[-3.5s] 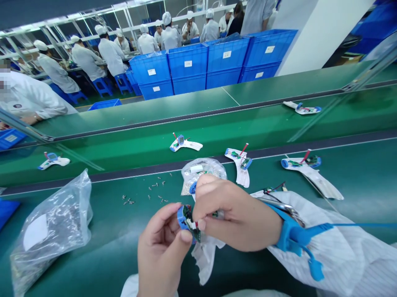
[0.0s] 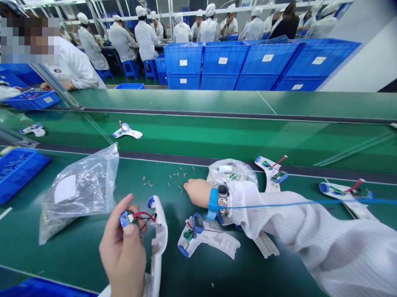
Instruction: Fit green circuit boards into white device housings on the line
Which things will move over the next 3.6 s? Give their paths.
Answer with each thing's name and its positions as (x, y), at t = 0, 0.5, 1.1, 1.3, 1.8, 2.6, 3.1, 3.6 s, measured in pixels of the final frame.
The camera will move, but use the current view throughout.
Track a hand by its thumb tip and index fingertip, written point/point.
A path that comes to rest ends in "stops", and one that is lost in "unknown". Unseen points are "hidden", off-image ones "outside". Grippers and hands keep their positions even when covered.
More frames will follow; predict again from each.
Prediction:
white housing with wired green circuit board: (158, 231) (157, 230) (154, 234) (154, 234) (154, 234) (174, 203) (187, 198) (189, 191)
small metal spring contact: hidden hidden (193, 249) (188, 252) (179, 246) hidden hidden hidden
left hand: (132, 214)/(128, 198) (159, 219)/(148, 207) (190, 246)/(201, 249) (184, 250)/(193, 251) (173, 258)/(173, 251) (171, 247)/(162, 262) (189, 242)/(175, 254) (190, 236)/(177, 249)
right hand: (187, 197)/(188, 192) (189, 198)/(187, 195) (194, 257)/(178, 231) (187, 260)/(187, 248) (188, 249)/(196, 251) (189, 253)/(186, 263) (201, 237)/(200, 250) (201, 228)/(202, 241)

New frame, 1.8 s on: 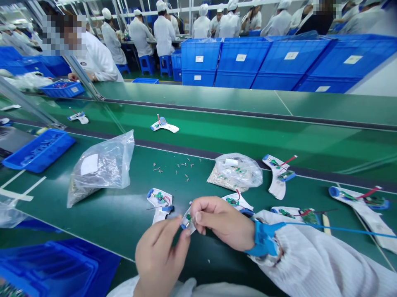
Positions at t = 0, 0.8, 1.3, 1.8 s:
white housing with wired green circuit board: (161, 204) (182, 180) (193, 176) (196, 170)
left hand: (177, 227)/(177, 221) (177, 213)/(168, 223) (193, 209)/(180, 217) (194, 204)/(183, 212)
right hand: (192, 214)/(198, 221) (192, 217)/(189, 225) (203, 205)/(201, 216) (203, 200)/(203, 210)

